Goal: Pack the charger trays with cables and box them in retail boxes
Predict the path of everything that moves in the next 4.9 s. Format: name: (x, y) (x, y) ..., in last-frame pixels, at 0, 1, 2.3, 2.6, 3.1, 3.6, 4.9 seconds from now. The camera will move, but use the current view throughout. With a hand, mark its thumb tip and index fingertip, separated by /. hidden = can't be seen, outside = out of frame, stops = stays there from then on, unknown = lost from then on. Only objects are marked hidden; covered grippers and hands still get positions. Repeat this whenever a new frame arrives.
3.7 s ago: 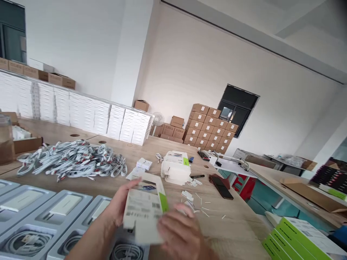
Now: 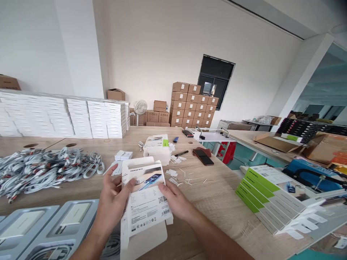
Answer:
white and green retail box: (145, 200) (147, 222) (147, 222) (146, 220) (109, 165) (121, 170) (132, 180)
small white instruction leaflet: hidden hidden hidden hidden (165, 190) (166, 190) (152, 179)
left hand: (137, 177)/(120, 164) (145, 189)/(147, 194) (140, 185)/(143, 184) (143, 182)/(142, 181) (88, 170)/(94, 165) (98, 173)/(100, 173) (113, 176)/(115, 175)
right hand: (160, 184)/(154, 179) (163, 184)/(161, 181) (168, 182)/(156, 183) (166, 179)/(156, 177) (160, 191)/(159, 189) (169, 192)/(169, 189) (166, 183)/(161, 168)

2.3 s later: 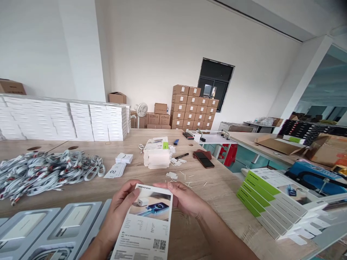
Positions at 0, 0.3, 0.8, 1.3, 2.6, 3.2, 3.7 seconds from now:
white and green retail box: (146, 225) (145, 223) (110, 168) (121, 172) (133, 183) (128, 165) (124, 167)
plastic tray with charger and cable: (105, 225) (105, 225) (105, 225) (105, 225) (105, 225) (100, 241) (123, 235)
small white instruction leaflet: hidden hidden (163, 193) (163, 194) (149, 182) hidden hidden
left hand: (140, 187)/(142, 187) (143, 184)/(142, 184) (90, 173)/(95, 168) (99, 176)/(101, 175) (113, 179)/(116, 178) (111, 179)/(113, 170) (107, 176)/(110, 171)
right hand: (167, 185)/(156, 185) (165, 182)/(156, 180) (160, 194)/(159, 192) (169, 194)/(169, 192) (165, 186)/(161, 170) (126, 245)/(122, 207) (138, 243)/(132, 206)

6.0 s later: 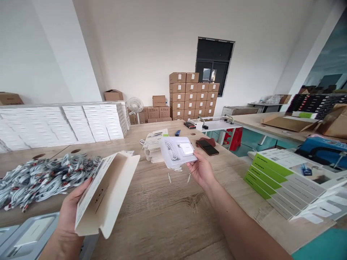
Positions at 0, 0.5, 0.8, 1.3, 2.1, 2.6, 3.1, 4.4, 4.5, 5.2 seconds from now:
white and green retail box: (130, 173) (125, 172) (129, 172) (129, 174) (145, 176) (141, 212) (138, 223) (107, 210) (113, 197) (123, 194)
plastic tray with charger and cable: (178, 151) (168, 156) (163, 162) (161, 164) (165, 158) (154, 176) (157, 185) (165, 157) (165, 156) (151, 173)
right hand: (193, 152)/(194, 151) (186, 155)/(186, 149) (177, 160)/(176, 156) (175, 162)/(173, 160) (168, 170)/(167, 158) (163, 176)/(158, 173) (168, 191)/(163, 192) (185, 159)/(184, 163) (185, 160)/(183, 163) (174, 172)/(172, 175)

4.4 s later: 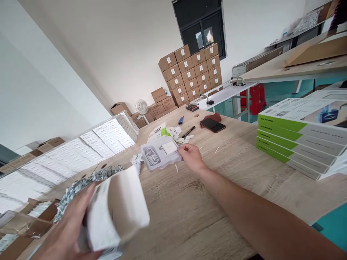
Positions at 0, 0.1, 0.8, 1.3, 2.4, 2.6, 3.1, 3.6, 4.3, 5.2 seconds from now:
white and green retail box: (115, 209) (120, 199) (131, 193) (136, 195) (155, 186) (154, 190) (150, 208) (150, 215) (149, 216) (151, 199)
plastic tray with charger and cable: (160, 152) (161, 151) (151, 170) (152, 176) hidden hidden hidden hidden hidden hidden
left hand: (105, 228)/(92, 184) (109, 223)/(103, 182) (126, 210)/(120, 175) (129, 217)/(127, 178) (145, 173)/(142, 166) (146, 180)/(140, 168) (136, 184)/(143, 179) (140, 191)/(147, 190) (144, 192)/(149, 182) (136, 181)/(139, 183)
right hand: (179, 149)/(180, 152) (179, 149)/(179, 152) (171, 164)/(170, 167) (167, 170)/(166, 173) (164, 166)/(163, 152) (163, 169)/(160, 159) (159, 170)/(159, 165) (160, 173)/(166, 178) (152, 187)/(160, 189) (160, 169)/(157, 174)

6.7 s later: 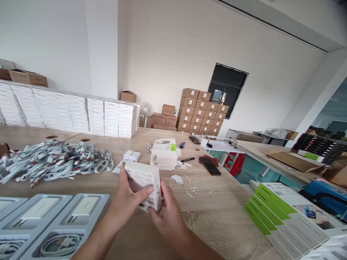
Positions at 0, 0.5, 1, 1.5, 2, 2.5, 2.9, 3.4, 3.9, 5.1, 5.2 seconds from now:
white and green retail box: (143, 185) (145, 183) (138, 203) (140, 206) (136, 197) (137, 197) (127, 191) (114, 181) (115, 176) (148, 227) (151, 227)
plastic tray with charger and cable: hidden hidden hidden hidden (160, 197) (161, 199) (150, 195) (161, 209) (163, 220) (158, 199) (158, 199)
left hand: (150, 183)/(125, 162) (154, 195)/(135, 161) (153, 216)/(162, 179) (153, 219)/(165, 181) (149, 209)/(159, 178) (146, 211)/(161, 181) (140, 204)/(152, 178) (118, 191)/(136, 168) (123, 184)/(134, 160) unknown
right hand: (151, 210)/(160, 180) (159, 206)/(156, 182) (157, 206)/(154, 190) (165, 200)/(161, 191) (160, 193)/(159, 195) (157, 194)/(157, 194) (163, 195)/(165, 194) (185, 216)/(185, 212) (171, 209)/(163, 189) (169, 216)/(160, 198) (167, 226)/(157, 204)

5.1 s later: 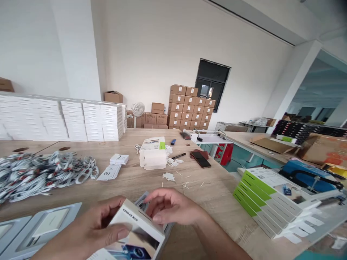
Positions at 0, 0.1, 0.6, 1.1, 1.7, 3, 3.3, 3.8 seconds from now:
white and green retail box: (133, 235) (136, 235) (140, 241) (144, 233) (140, 242) outside outside outside
white plastic hang tab: hidden hidden hidden (171, 176) (166, 176) (135, 203) (131, 205) (132, 213)
right hand: (156, 220)/(147, 202) (154, 231)/(144, 208) (155, 243)/(143, 221) (154, 205)/(156, 201) (170, 173)/(172, 174) (156, 199)/(145, 201) (152, 203)/(141, 202) (150, 203)/(142, 203)

